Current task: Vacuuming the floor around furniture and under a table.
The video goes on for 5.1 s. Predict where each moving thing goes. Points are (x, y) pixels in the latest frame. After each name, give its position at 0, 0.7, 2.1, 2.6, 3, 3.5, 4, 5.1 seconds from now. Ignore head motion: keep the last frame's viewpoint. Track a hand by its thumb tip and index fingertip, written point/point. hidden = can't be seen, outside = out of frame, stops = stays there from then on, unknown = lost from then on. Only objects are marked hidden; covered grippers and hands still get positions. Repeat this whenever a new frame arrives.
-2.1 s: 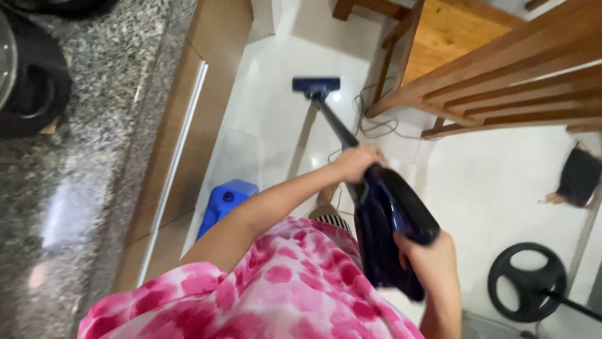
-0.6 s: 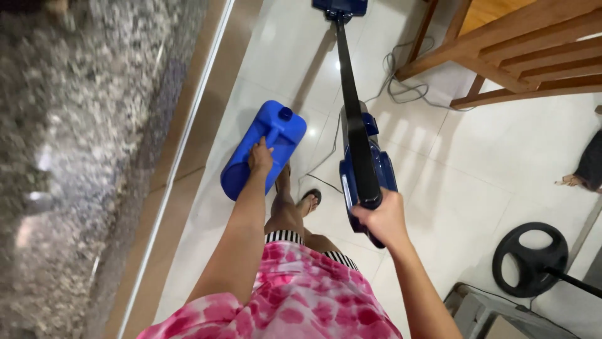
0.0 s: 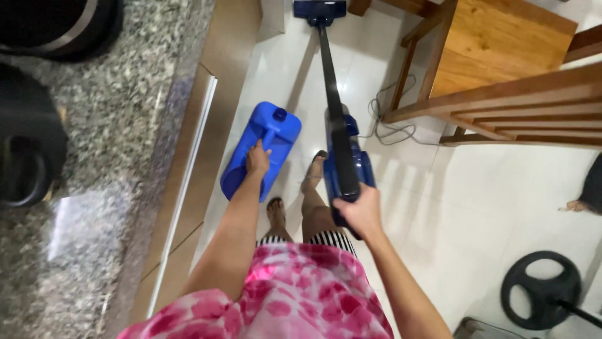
dark blue stick vacuum cleaner: (344, 155) (343, 36) (398, 198) (376, 187) (376, 216) outside outside (508, 312)
blue plastic water jug: (261, 151) (271, 71) (260, 55) stops
left hand: (269, 151)/(260, 140) (274, 79)/(262, 55) (366, 149)/(376, 131) (360, 142)/(376, 132) (356, 158)/(372, 154) (363, 312)/(370, 310) (388, 281)/(399, 282) (477, 233)/(485, 235)
right hand: (337, 202)/(344, 197) (334, 81)/(337, 79) (420, 242)/(427, 233) (395, 224)/(400, 221) (398, 268)/(399, 264) outside outside outside

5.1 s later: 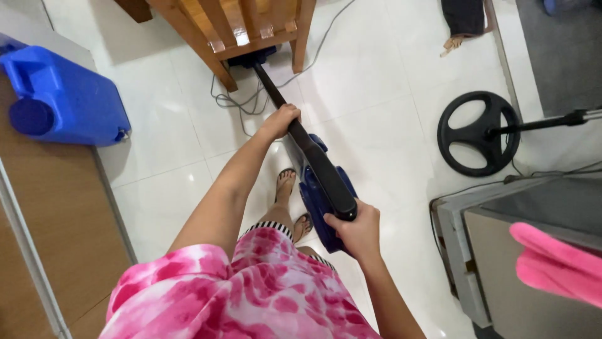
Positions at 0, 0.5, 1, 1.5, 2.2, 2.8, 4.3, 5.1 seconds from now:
dark blue stick vacuum cleaner: (320, 174) (300, 128) (325, 172) (314, 176) (279, 135) (276, 128) (344, 202) (284, 123)
left hand: (292, 124)/(297, 122) (280, 118)/(281, 91) (301, 165)/(309, 144) (313, 194)/(308, 181) (300, 164)/(284, 157) (299, 150)/(296, 147) (376, 217)/(371, 224) (303, 152)/(280, 138)
right hand: (327, 216)/(337, 216) (303, 161)/(310, 162) (331, 206)/(336, 206) (322, 217)/(326, 217) (286, 170)/(290, 167) (291, 153)/(287, 155) (356, 239)/(360, 239) (292, 157)/(293, 156)

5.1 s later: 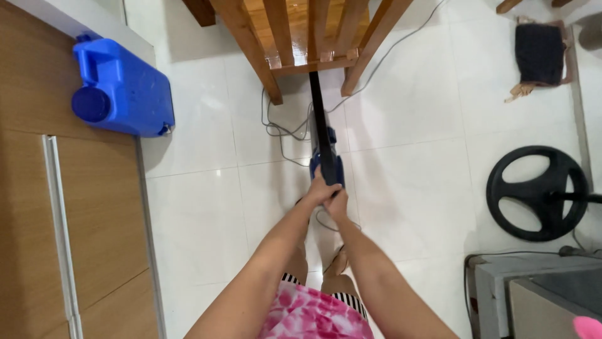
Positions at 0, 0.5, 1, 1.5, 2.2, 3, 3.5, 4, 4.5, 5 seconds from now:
dark blue stick vacuum cleaner: (325, 151) (362, 164) (390, 261) (363, 218) (355, 183) (420, 308) outside (426, 284) outside outside
left hand: (340, 185)/(318, 165) (328, 191)/(316, 179) (364, 228)/(377, 199) (345, 191)/(361, 175) (337, 143)/(345, 139) (388, 236)/(395, 230) (430, 317)/(443, 319) (420, 215)/(428, 217) (433, 279)/(442, 278) (451, 260)/(462, 262)
right hand: (328, 187)/(329, 186) (358, 201)/(364, 194) (393, 322)/(402, 317) (364, 276)/(369, 276) (357, 228)/(364, 224) outside outside (445, 336)/(449, 337) outside outside

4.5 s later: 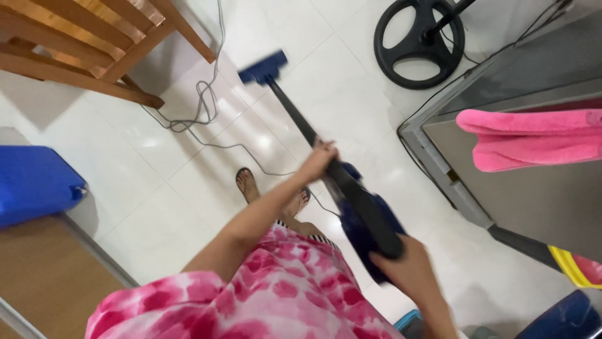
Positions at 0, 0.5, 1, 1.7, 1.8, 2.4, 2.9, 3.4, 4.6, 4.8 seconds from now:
dark blue stick vacuum cleaner: (357, 207) (353, 188) (336, 109) (354, 132) (345, 111) (434, 152) (413, 82) (467, 73) outside outside
left hand: (331, 163)/(335, 157) (332, 139)/(339, 135) (321, 88)/(329, 67) (344, 104)/(359, 92) (340, 86)/(353, 74) (378, 122)/(387, 110) (362, 74)/(362, 59) (387, 91)/(389, 76) outside outside
right hand: (372, 256)/(384, 249) (368, 215)/(376, 216) (346, 117)/(359, 110) (360, 136)/(366, 145) (348, 119)/(353, 124) (467, 201)/(474, 191) (466, 113)/(464, 104) (542, 105)/(539, 89) outside outside

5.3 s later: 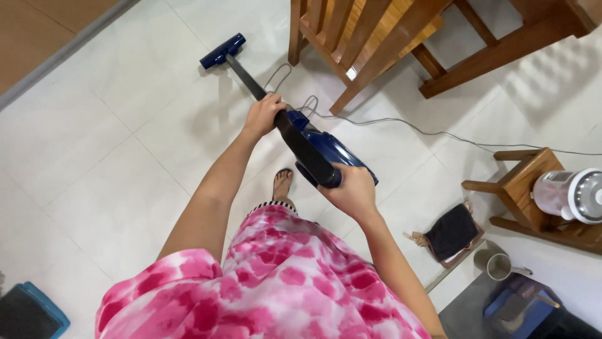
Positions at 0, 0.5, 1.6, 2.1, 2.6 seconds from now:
dark blue stick vacuum cleaner: (310, 146) (300, 130) (276, 193) (304, 172) (283, 205)
gray power cord: (306, 106) (306, 106) (311, 112) (316, 116) (310, 120)
left hand: (278, 116)/(283, 113) (270, 126)/(273, 129) (254, 207)/(264, 208) (332, 185)/(316, 182) (305, 220)/(283, 213)
right hand: (320, 185)/(325, 170) (299, 147)/(314, 136) (417, 134)/(410, 133) (359, 163)/(347, 177) (330, 118)/(321, 124)

